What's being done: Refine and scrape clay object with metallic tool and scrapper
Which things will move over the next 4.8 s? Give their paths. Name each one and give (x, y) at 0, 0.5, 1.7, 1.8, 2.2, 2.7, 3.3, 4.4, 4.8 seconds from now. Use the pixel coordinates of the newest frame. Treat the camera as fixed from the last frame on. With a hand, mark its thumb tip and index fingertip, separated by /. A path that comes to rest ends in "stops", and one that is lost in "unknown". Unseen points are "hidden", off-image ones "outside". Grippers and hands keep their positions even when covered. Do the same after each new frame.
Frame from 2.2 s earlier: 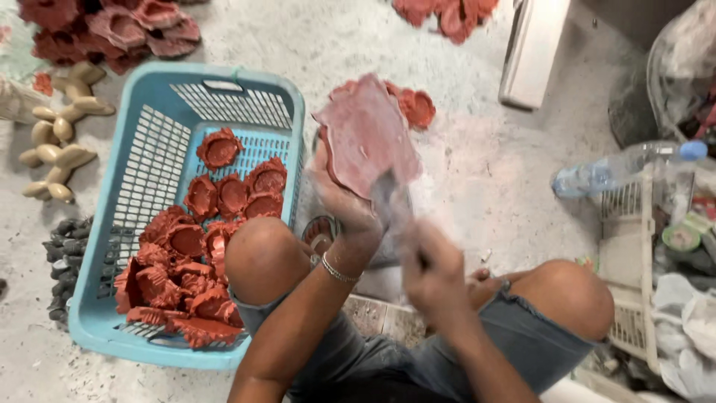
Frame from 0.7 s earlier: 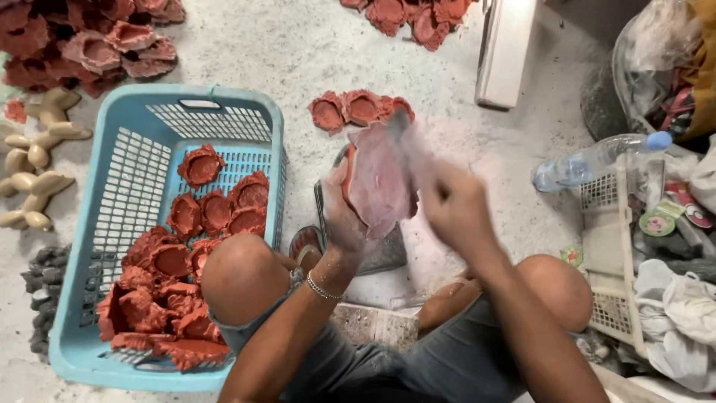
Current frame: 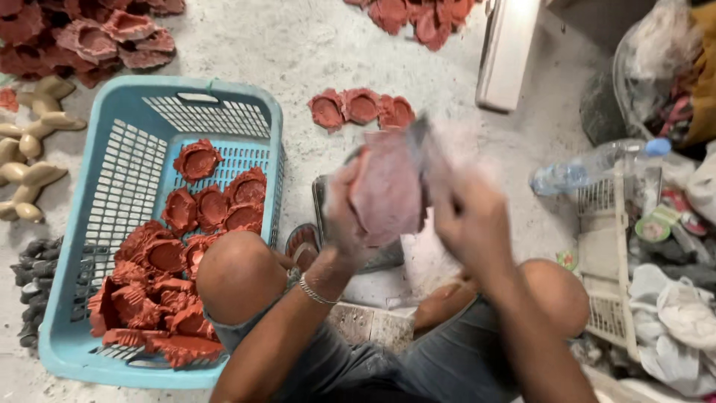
ornate red clay piece: (387, 187) (383, 174) (391, 184) (378, 169) (391, 187) (400, 200) (371, 180) (335, 173) (349, 176)
flat dark gray scraper: (427, 154) (415, 160) (406, 135) (381, 195) (507, 119) (479, 128) (428, 159) (356, 209) (366, 198)
left hand: (356, 157)/(392, 135) (343, 149)/(377, 134) (369, 168)/(399, 140) (368, 160)/(397, 132) (344, 146)/(400, 138) (368, 170)/(411, 166) (328, 156)/(374, 141) (319, 162)/(338, 130) (328, 168)/(352, 141)
right hand: (424, 197)/(425, 203) (412, 215)/(418, 222) (413, 185)/(413, 197) (403, 202)/(403, 203) (498, 131)/(522, 83) (431, 160)/(493, 104) (391, 207)/(450, 132) (370, 225)/(353, 198) (384, 200)/(385, 202)

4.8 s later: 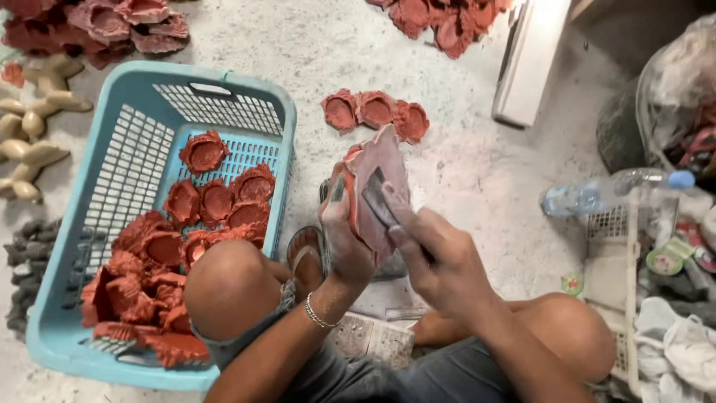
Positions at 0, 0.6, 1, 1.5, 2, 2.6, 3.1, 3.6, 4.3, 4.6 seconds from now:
ornate red clay piece: (375, 190) (389, 190) (358, 162) (328, 157) (324, 157) (334, 159) (382, 190) (463, 193) (450, 206) (447, 213)
flat dark gray scraper: (386, 210) (407, 181) (374, 228) (394, 187) (355, 237) (431, 171) (429, 242) (543, 201) (544, 202) (540, 206)
left hand: (353, 181)/(381, 153) (368, 180)/(393, 166) (320, 183)/(352, 148) (281, 170)/(302, 143) (280, 170)/(294, 157) (277, 169)/(299, 144) (334, 154)/(375, 141) (402, 182)/(418, 167) (440, 213)/(433, 190) (443, 213)/(432, 200)
right hand: (406, 215)/(406, 217) (407, 230)/(408, 237) (397, 245)/(413, 260) (397, 243)/(398, 254) (392, 249)/(392, 262) (423, 186)/(419, 167) (416, 231)/(432, 211) (507, 201)/(507, 210) (492, 206)/(502, 210) (479, 215)/(497, 212)

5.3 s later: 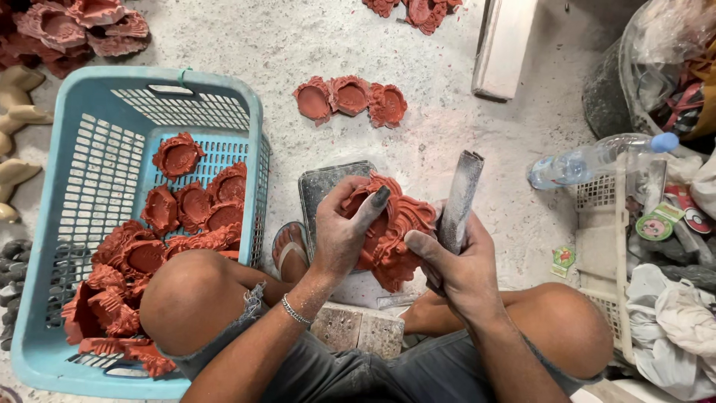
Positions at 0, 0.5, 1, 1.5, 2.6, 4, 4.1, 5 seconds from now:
ornate red clay piece: (392, 229) (393, 231) (384, 239) (388, 241) (398, 224) (381, 205) (383, 202) (390, 209)
flat dark gray scraper: (459, 207) (464, 207) (452, 216) (441, 226) (448, 216) (429, 198) (432, 195) (538, 208)
left hand: (389, 194)/(382, 189) (389, 188)/(382, 196) (371, 180)/(375, 206) (375, 183)/(382, 207) (407, 257)/(406, 198) (381, 234)/(374, 204) (394, 241)/(384, 207) (394, 253)/(381, 221)
right hand: (408, 236)/(428, 231) (414, 225)/(429, 229) (454, 223)/(443, 200) (431, 231)/(437, 220) (441, 227)/(444, 202) (425, 213)/(445, 218) (431, 212)/(458, 196) (530, 226)/(558, 225)

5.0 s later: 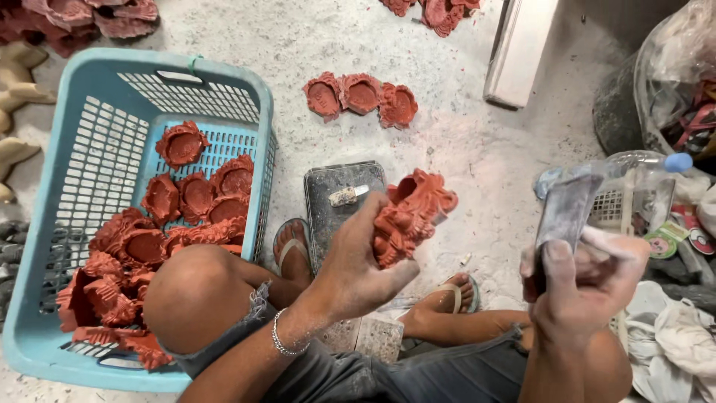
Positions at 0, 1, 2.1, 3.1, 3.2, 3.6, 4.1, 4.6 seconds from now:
ornate red clay piece: (411, 216) (399, 213) (413, 227) (421, 238) (430, 241) (425, 237) (415, 226) (419, 228)
flat dark gray scraper: (563, 224) (471, 224) (567, 239) (493, 239) (502, 231) (482, 229) (463, 234) (476, 223)
left hand: (412, 261)/(400, 228) (403, 257)/(391, 217) (409, 274)/(400, 244) (433, 284)/(415, 246) (438, 282)/(419, 251) (426, 279)/(417, 251) (417, 271)/(408, 233) (418, 270)/(414, 234)
right hand: (553, 242)/(583, 242) (471, 241)/(502, 248) (536, 248)/(531, 253) (491, 252)/(492, 252) (499, 244)/(496, 255) (494, 241)/(482, 269) (477, 231)/(464, 260) (483, 240)/(474, 256)

